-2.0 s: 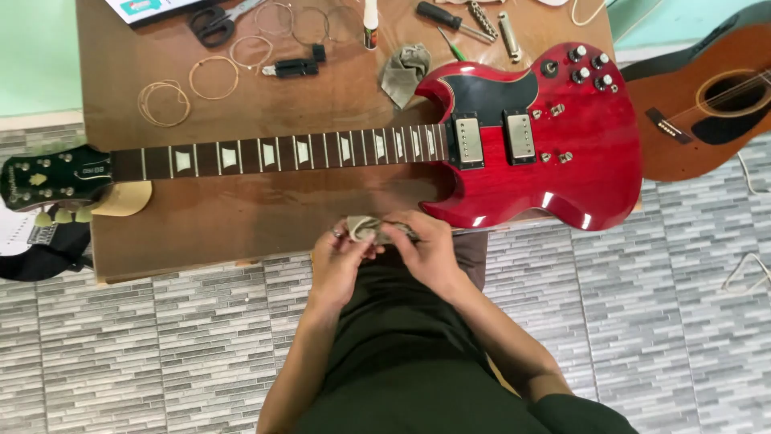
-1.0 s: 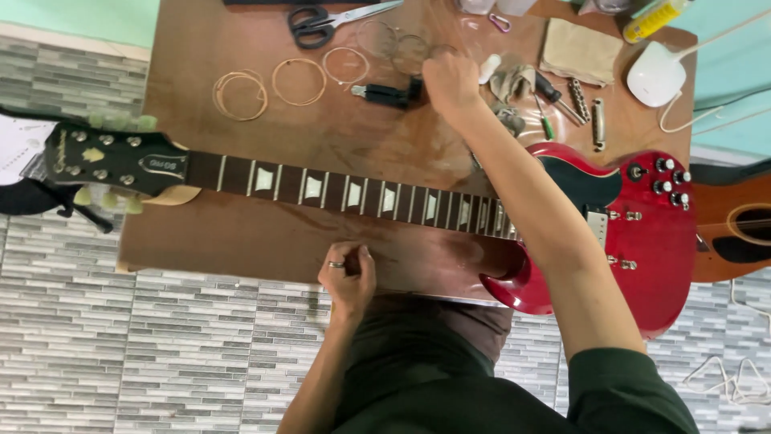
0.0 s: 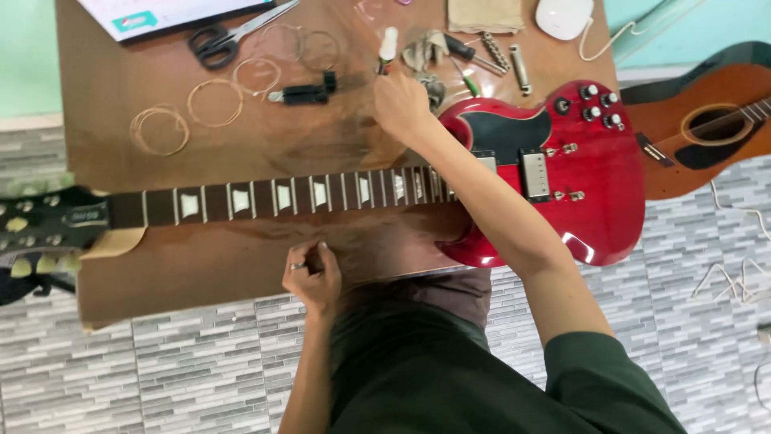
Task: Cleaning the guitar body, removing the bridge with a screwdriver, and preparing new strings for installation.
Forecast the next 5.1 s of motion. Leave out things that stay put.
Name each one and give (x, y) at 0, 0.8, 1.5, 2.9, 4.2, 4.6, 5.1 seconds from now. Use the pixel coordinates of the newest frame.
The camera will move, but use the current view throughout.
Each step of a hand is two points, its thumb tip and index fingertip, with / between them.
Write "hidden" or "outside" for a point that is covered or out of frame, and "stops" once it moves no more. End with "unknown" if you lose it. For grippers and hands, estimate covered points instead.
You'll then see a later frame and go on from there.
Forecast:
metal guitar bridge with saddles: (495, 51) (533, 18) (628, 248) (570, 174) stops
left hand: (317, 244)/(318, 243) (326, 245)/(325, 250) (610, 256)/(611, 239) (563, 142)/(568, 152) (558, 150)/(568, 149) (554, 149)/(566, 155) (565, 147)/(568, 154)
right hand: (380, 97)/(384, 100) (526, 26)/(539, 33) (617, 251)/(642, 230) (591, 199)/(580, 186) (581, 198)/(587, 193) stops

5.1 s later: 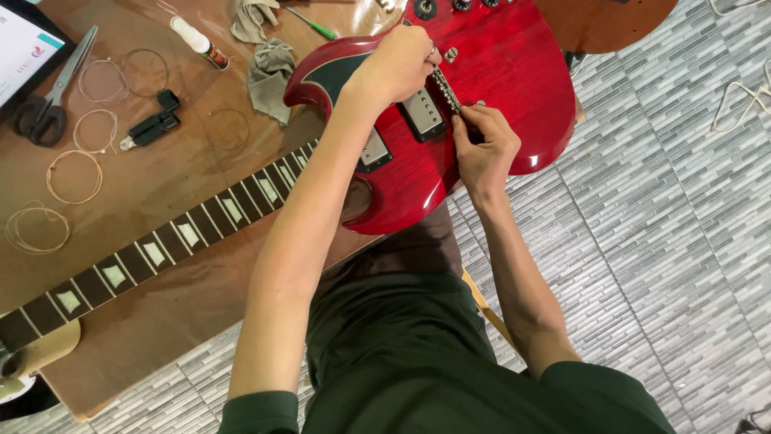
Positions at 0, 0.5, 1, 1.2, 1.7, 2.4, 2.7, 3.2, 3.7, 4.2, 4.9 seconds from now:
metal guitar bridge with saddles: (445, 88) (445, 89) (445, 91) (447, 91) (446, 91) (444, 98) (442, 93) (444, 92) (447, 95) (434, 91) (411, 126)
black-handled screwdriver: outside outside outside outside outside outside outside outside outside outside (327, 177)
left hand: (428, 59)/(440, 63) (432, 65)/(423, 66) (434, 62)/(431, 66) (437, 64)/(428, 72) (436, 67)/(428, 71) (426, 74)/(420, 75) (422, 71)/(419, 63) (453, 110)/(433, 67) (447, 105)/(422, 72) (439, 102)/(403, 49) (302, 187)/(302, 153)
right hand: (457, 115)/(459, 109) (456, 114)/(459, 110) (458, 115)/(458, 111) (460, 117)/(461, 113) (459, 114)/(460, 114) (469, 130)/(466, 111) (470, 130)/(461, 108) (470, 121)/(457, 107) outside outside (527, 145)/(493, 142)

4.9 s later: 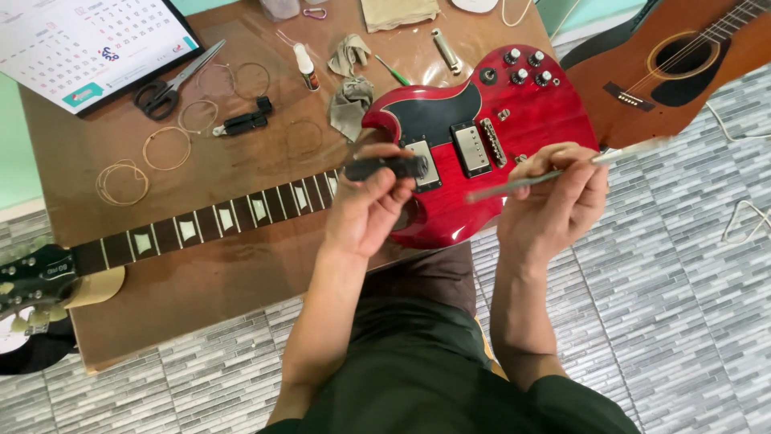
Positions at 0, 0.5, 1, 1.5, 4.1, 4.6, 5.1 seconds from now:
metal guitar bridge with saddles: (493, 142) (493, 142) (493, 142) (493, 142) (493, 126) stops
black-handled screwdriver: (416, 168) (446, 195) (443, 203) (543, 139) (498, 101) (512, 103) (524, 105)
left hand: (391, 174)/(395, 148) (424, 207)/(423, 184) (421, 211)/(422, 197) (463, 137)/(468, 133) (509, 150)/(479, 122) (511, 157)/(485, 79) (507, 161)/(487, 90)
right hand: (589, 163)/(558, 160) (459, 190)/(455, 177) (458, 193)/(452, 191) (549, 148)/(540, 130) (548, 105)/(559, 123) unknown

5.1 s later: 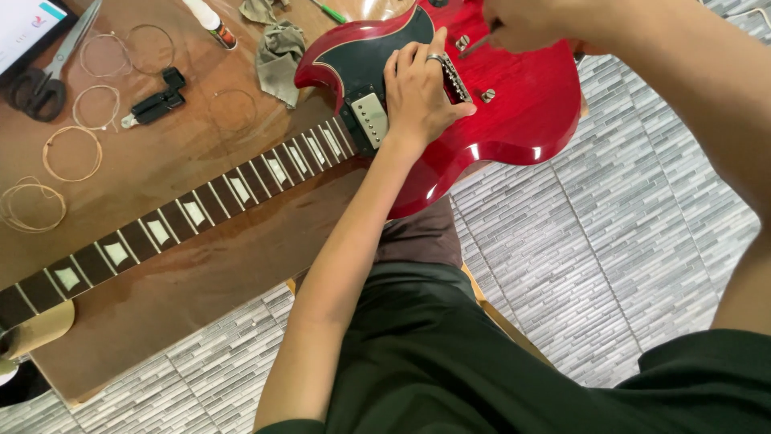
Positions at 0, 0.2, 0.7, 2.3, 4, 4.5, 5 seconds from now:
metal guitar bridge with saddles: (454, 80) (457, 81) (457, 83) (460, 83) (459, 80) (459, 79) (461, 95)
black-handled screwdriver: (485, 39) (510, 78) (494, 92) (469, 49) hidden hidden hidden
left hand: (475, 110)/(438, 26) (464, 97)/(443, 37) (467, 97)/(449, 50) (474, 104)/(447, 58) (470, 100)/(441, 58) (469, 93)/(446, 46) outside
right hand: (498, 41)/(514, 55) (520, 75)/(516, 85) (522, 80)/(539, 94) (497, 43)/(500, 47) unknown

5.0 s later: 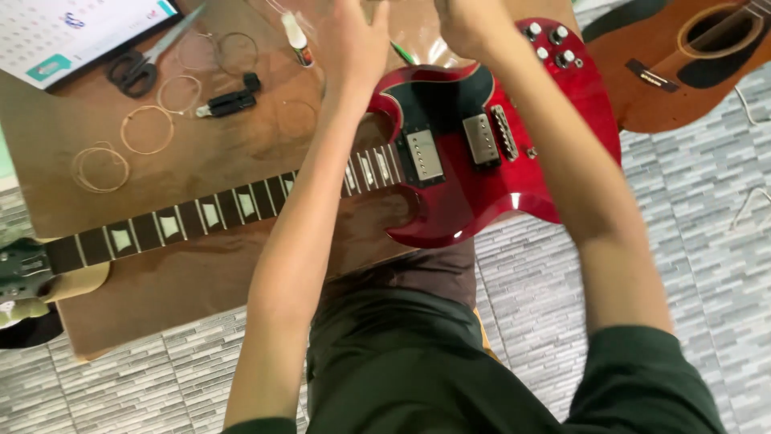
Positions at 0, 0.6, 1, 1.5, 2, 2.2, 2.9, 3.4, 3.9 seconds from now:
chrome tailpiece bar: hidden (455, 17) (513, 13) (544, 118) (536, 124) (537, 127) (529, 119) (525, 120) (530, 135)
left hand: (390, 0)/outside (344, 40)/(336, 27) (427, 64)/(424, 50) (523, 88)/(543, 87) (528, 97)/(539, 98) (520, 95)/(537, 97) (519, 84)/(513, 100) (509, 196)/(493, 192) (318, 279)/(303, 302)
right hand: (445, 13)/(440, 20) (457, 26)/(467, 10) (511, 34)/(514, 32) (552, 132)/(551, 133) (557, 134)/(545, 129) (559, 162)/(550, 145) (539, 133)/(543, 147) (532, 123)/(531, 112) (285, 106)/(290, 103)

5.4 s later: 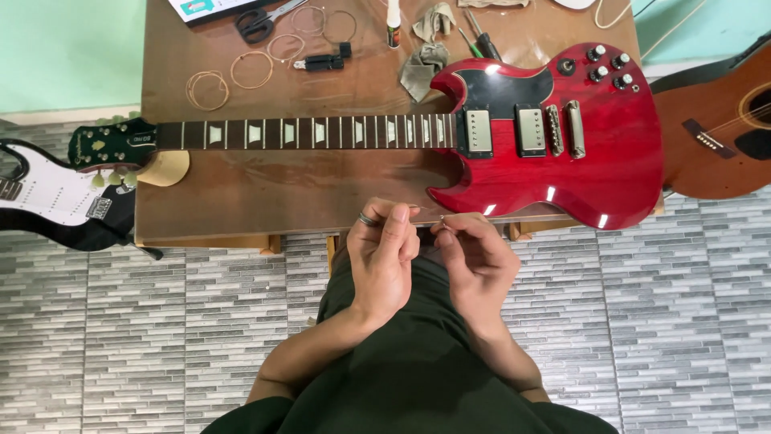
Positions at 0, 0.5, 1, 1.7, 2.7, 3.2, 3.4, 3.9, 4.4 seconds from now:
thin coiled guitar string: (429, 217) (430, 222) (420, 228) (429, 220) (411, 192) (418, 199) (423, 214) (412, 182) (423, 216)
left hand: (402, 209)/(416, 214) (403, 209)/(410, 203) (405, 227)/(414, 232) (414, 228)/(420, 225) (374, 183)/(384, 186) (381, 187)/(400, 216) (384, 199)/(406, 222) (366, 193)/(385, 225) (398, 210)/(403, 206)
right hand: (439, 233)/(443, 221) (444, 233)/(444, 224) (421, 235)/(420, 227) (431, 217)/(425, 211) (449, 192)/(434, 186) (429, 202)/(433, 197) (436, 209)/(439, 210) (436, 205)/(443, 191) (454, 197)/(443, 195)

